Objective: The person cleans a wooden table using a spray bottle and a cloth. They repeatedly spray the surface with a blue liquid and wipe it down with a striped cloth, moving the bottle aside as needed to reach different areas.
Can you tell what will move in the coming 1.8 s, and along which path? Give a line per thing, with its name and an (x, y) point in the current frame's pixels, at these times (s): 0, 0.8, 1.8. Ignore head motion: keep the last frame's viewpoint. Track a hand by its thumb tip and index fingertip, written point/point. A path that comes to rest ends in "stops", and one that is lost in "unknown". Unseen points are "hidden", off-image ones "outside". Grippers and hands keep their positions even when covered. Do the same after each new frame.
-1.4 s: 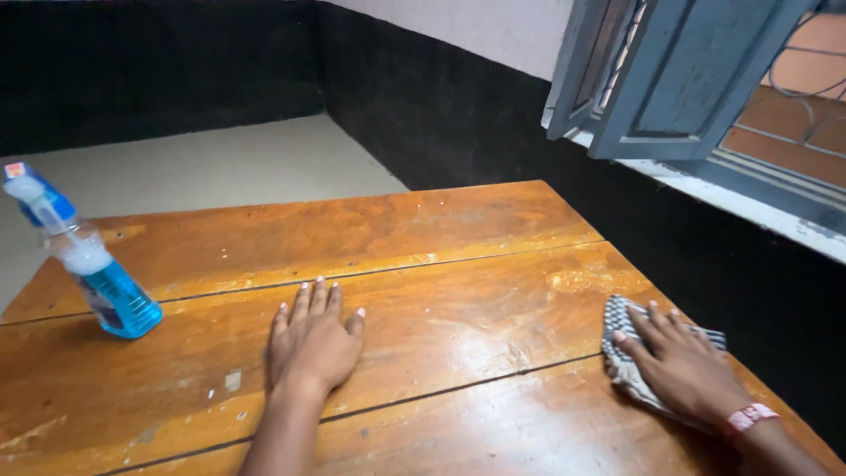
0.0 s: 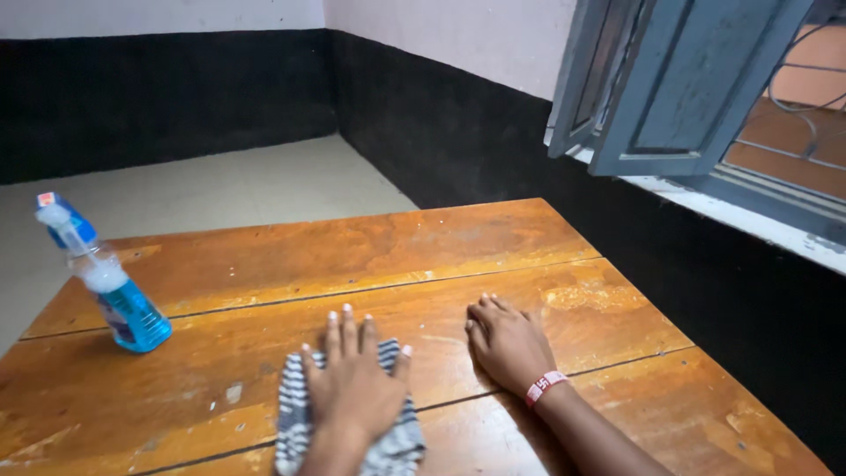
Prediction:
striped cloth: (346, 410) (194, 383) (13, 462)
left hand: (405, 347)/(363, 316) (232, 340)/(203, 332) (39, 400)/outside

